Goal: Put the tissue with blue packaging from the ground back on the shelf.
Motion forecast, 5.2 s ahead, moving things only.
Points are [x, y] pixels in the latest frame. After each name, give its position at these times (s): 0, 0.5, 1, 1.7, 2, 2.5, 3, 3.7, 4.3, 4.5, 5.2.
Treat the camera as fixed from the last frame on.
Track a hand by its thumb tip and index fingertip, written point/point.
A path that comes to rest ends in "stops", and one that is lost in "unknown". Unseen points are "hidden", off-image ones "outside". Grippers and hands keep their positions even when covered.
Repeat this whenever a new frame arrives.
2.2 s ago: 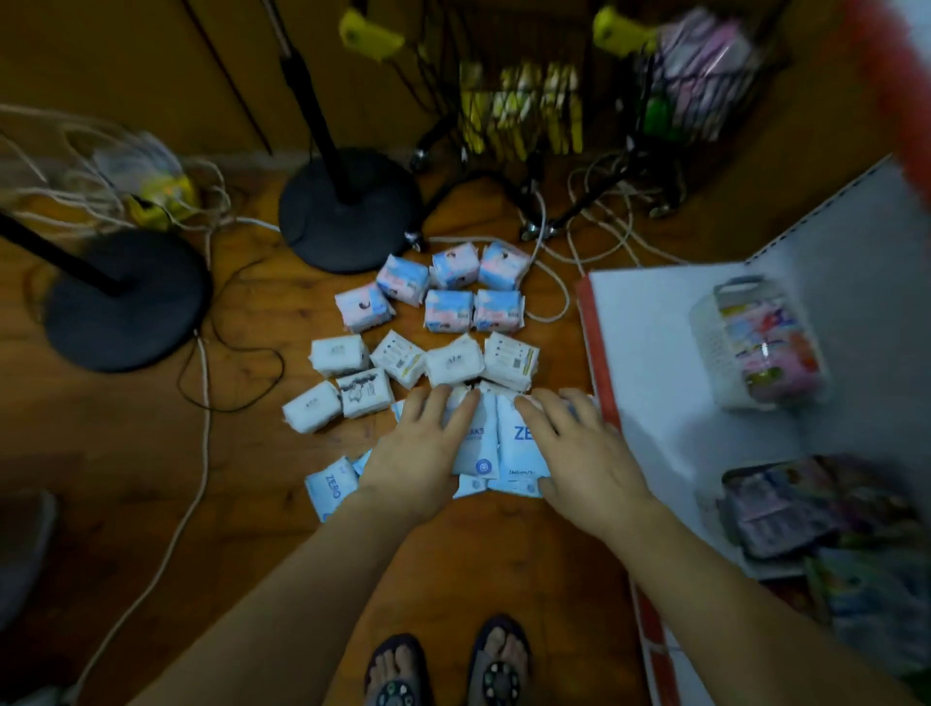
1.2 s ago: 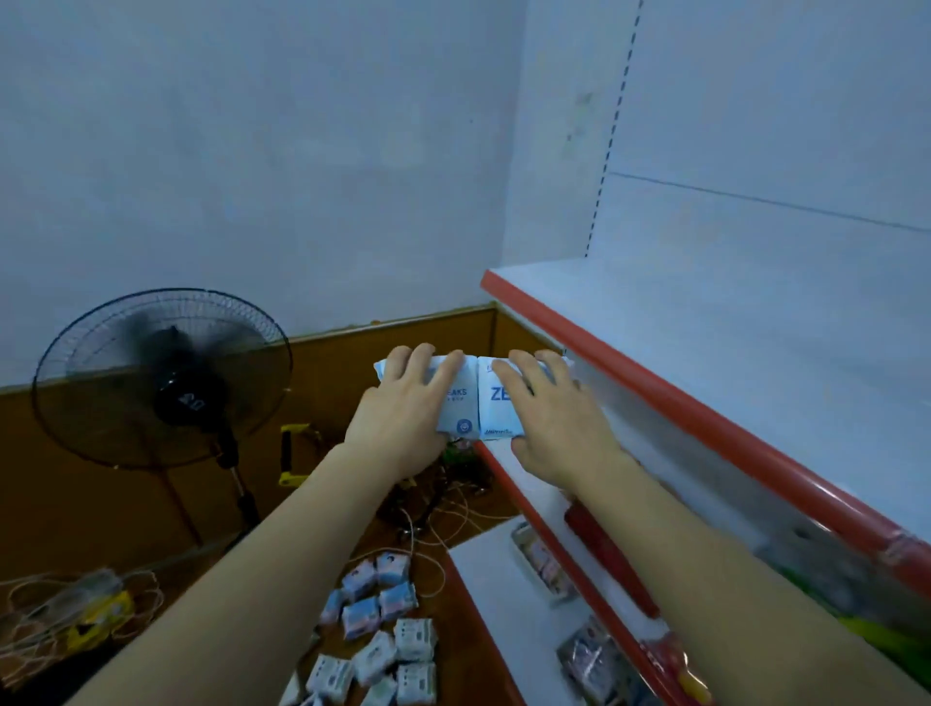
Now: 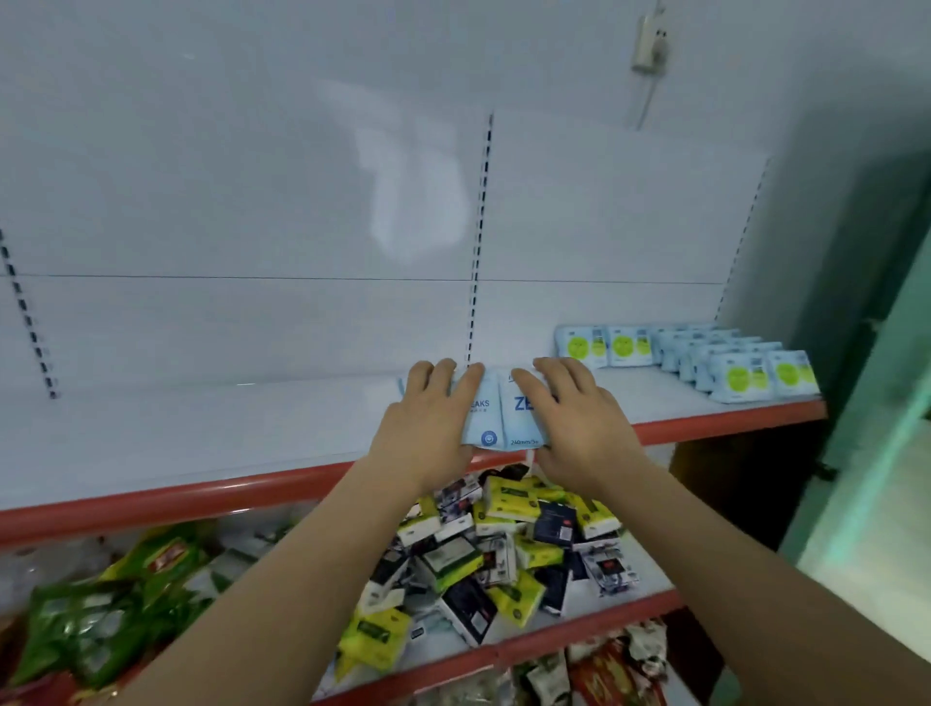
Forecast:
light blue tissue pack: [458, 408] [604, 375] [608, 351] [606, 349] [597, 356] [594, 356] [594, 346] [600, 349] [600, 344] [600, 344] [609, 349]
light blue tissue pack: [538, 408] [663, 383] [650, 355] [644, 344] [649, 343] [649, 343] [649, 343] [641, 348] [672, 327] [676, 324] [653, 348]
left hand: [475, 438]/[474, 356] [610, 397]/[612, 339] [609, 367]/[610, 325] [618, 346]/[584, 321] [584, 334]/[561, 338] [581, 345]/[574, 354] [582, 338]/[562, 323] [583, 330]/[560, 310] [650, 316]/[651, 338] [650, 330]/[642, 330] [597, 351]/[592, 343]
right hand: [544, 450]/[524, 372] [665, 406]/[650, 351] [650, 377]/[638, 336] [629, 356]/[616, 323] [601, 358]/[595, 332] [605, 360]/[608, 345] [603, 333]/[595, 325] [633, 350]/[620, 328] [667, 344]/[669, 325] [666, 335]/[663, 320] [644, 337]/[633, 332]

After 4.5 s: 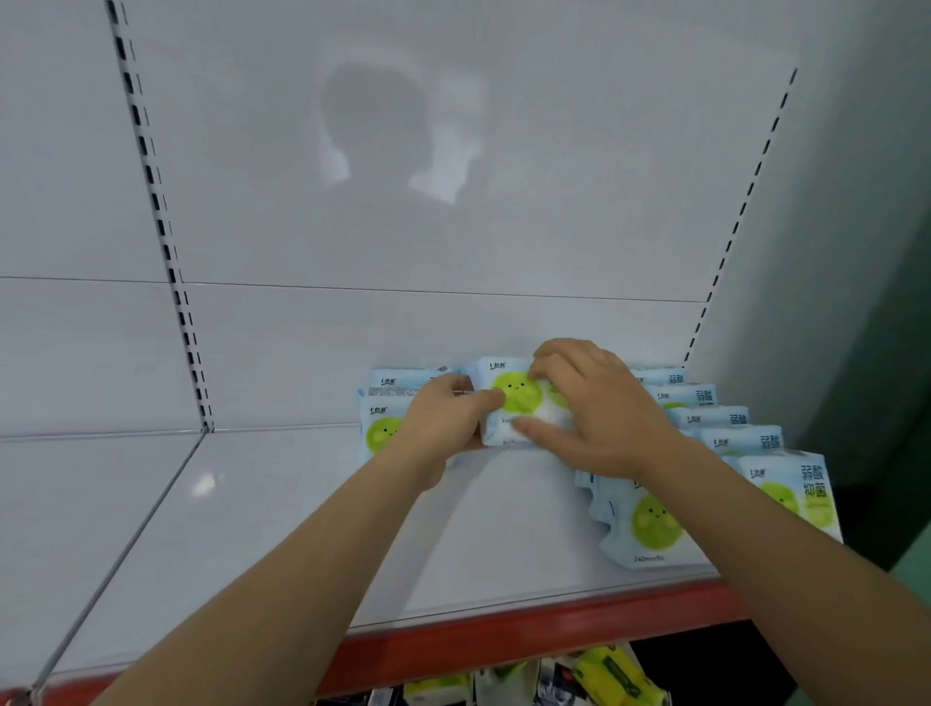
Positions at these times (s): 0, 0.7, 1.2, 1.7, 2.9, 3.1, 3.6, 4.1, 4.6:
light blue tissue pack: [393, 422] [424, 427] [424, 430] [429, 416] stops
light blue tissue pack: [527, 402] [516, 429] [515, 425] stops
left hand: [501, 398]/[495, 394] [422, 421]/[422, 404] [426, 407]/[420, 377] [231, 439]/[203, 401] unknown
right hand: [519, 416]/[534, 379] [522, 397]/[514, 384] [493, 382]/[489, 363] [275, 423]/[286, 388] unknown

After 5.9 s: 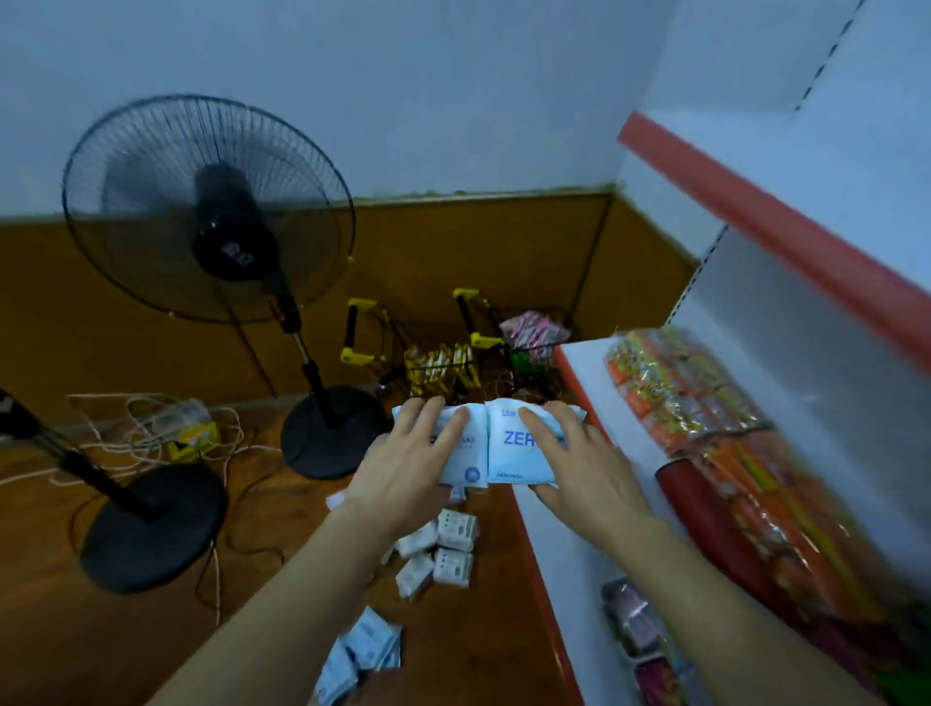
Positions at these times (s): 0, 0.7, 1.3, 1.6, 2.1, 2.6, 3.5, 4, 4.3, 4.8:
light blue tissue pack: [445, 444] outside hidden hidden hidden hidden hidden hidden hidden hidden
light blue tissue pack: [529, 443] outside hidden hidden hidden hidden hidden hidden hidden hidden
left hand: [455, 478]/[462, 399] outside unknown

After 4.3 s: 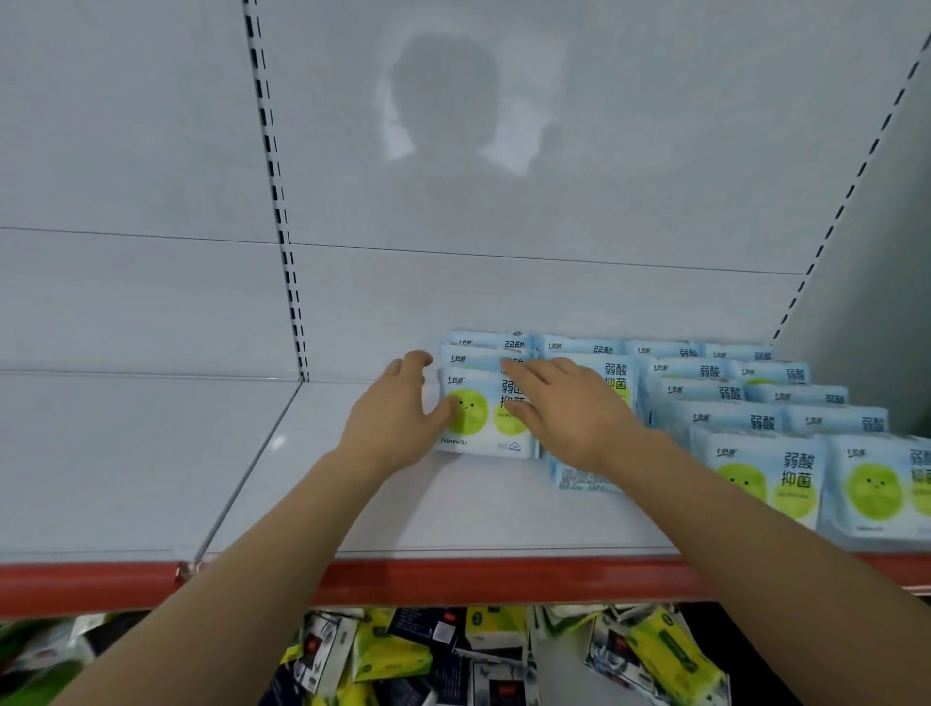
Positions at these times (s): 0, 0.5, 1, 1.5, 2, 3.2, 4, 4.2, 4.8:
light blue tissue pack: [586, 472] [590, 463] [601, 415] [594, 415] [594, 417] hidden hidden hidden hidden
left hand: [452, 393]/[428, 360] [582, 471]/[565, 432] [580, 405]/[565, 382] [509, 425]/[516, 371] [489, 391]/[469, 355] unknown
right hand: [511, 396]/[508, 356] [610, 474]/[587, 429] [608, 423]/[598, 367] [604, 391]/[600, 366] [561, 368]/[557, 339] unknown

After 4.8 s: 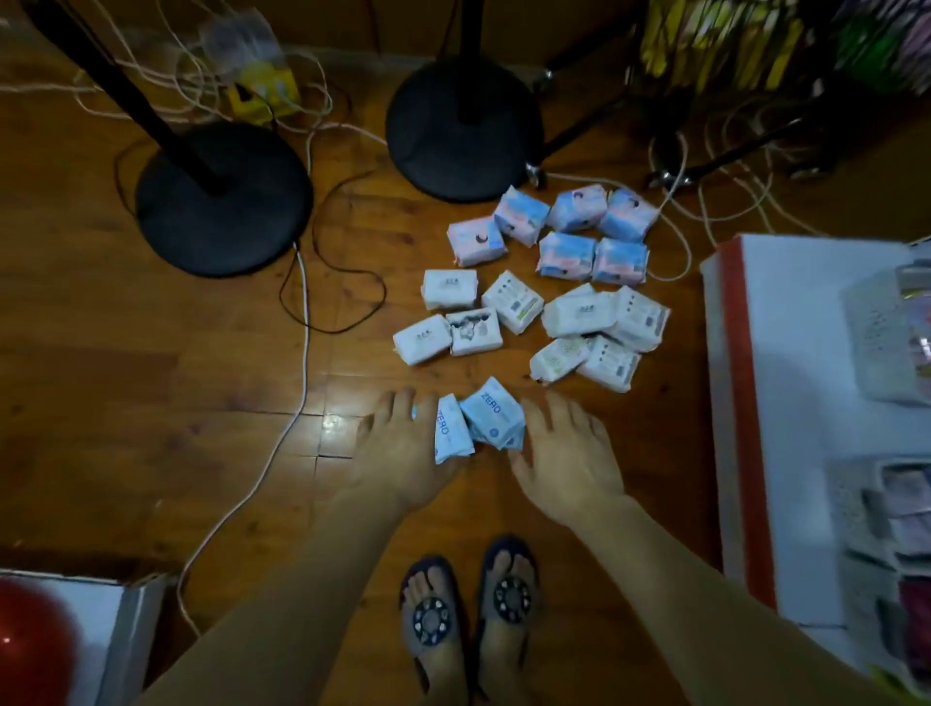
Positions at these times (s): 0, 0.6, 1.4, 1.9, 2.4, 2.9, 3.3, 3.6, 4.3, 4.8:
light blue tissue pack: [444, 428] [441, 429] [516, 266] hidden hidden hidden hidden hidden hidden hidden
light blue tissue pack: [493, 412] [487, 408] [690, 273] hidden hidden hidden hidden hidden hidden hidden
left hand: [465, 451]/[433, 388] [461, 448]/[451, 391] [562, 314]/[528, 134] unknown
right hand: [511, 444]/[525, 393] [480, 433]/[496, 387] [696, 377]/[724, 232] unknown

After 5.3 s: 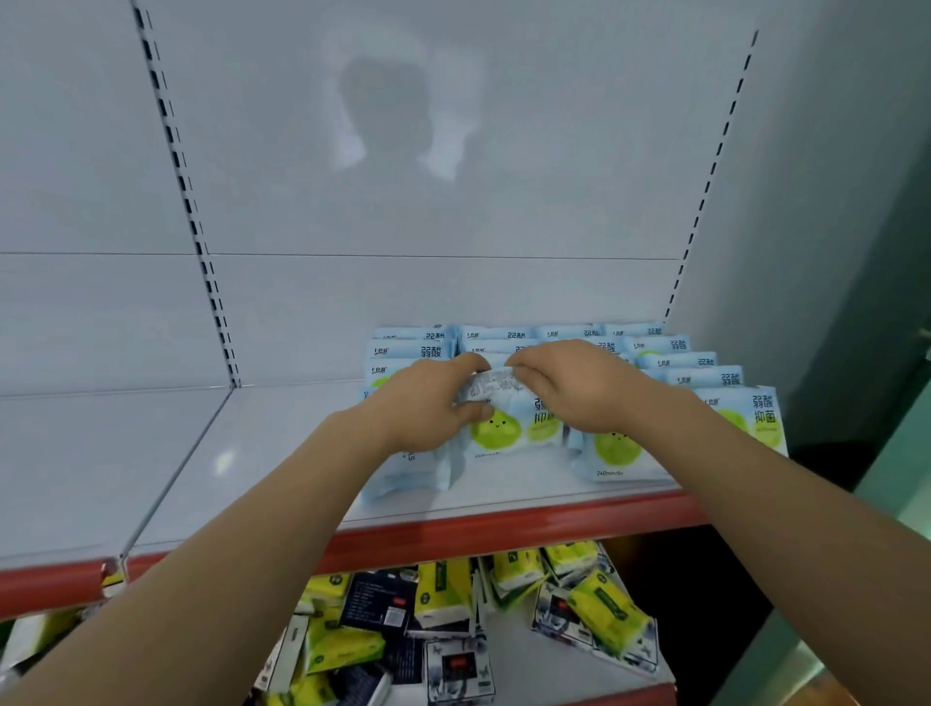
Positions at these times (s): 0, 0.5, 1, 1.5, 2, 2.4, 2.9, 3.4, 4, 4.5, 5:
light blue tissue pack: [409, 466] [409, 466] [401, 451] [394, 397] [417, 382] [401, 401] [401, 413] [436, 396] hidden hidden hidden
left hand: [492, 404]/[485, 368] [483, 380]/[477, 340] [423, 437]/[400, 413] [379, 349]/[360, 345] [404, 375]/[399, 350] [386, 384]/[368, 383] [390, 398]/[354, 370] [247, 390]/[204, 359] unknown
right hand: [516, 371]/[518, 384] [519, 383]/[530, 387] [501, 378]/[502, 362] [412, 453]/[406, 378] [432, 374]/[442, 356] [420, 387]/[429, 350] [424, 402]/[434, 363] [301, 398]/[314, 358] outside unknown

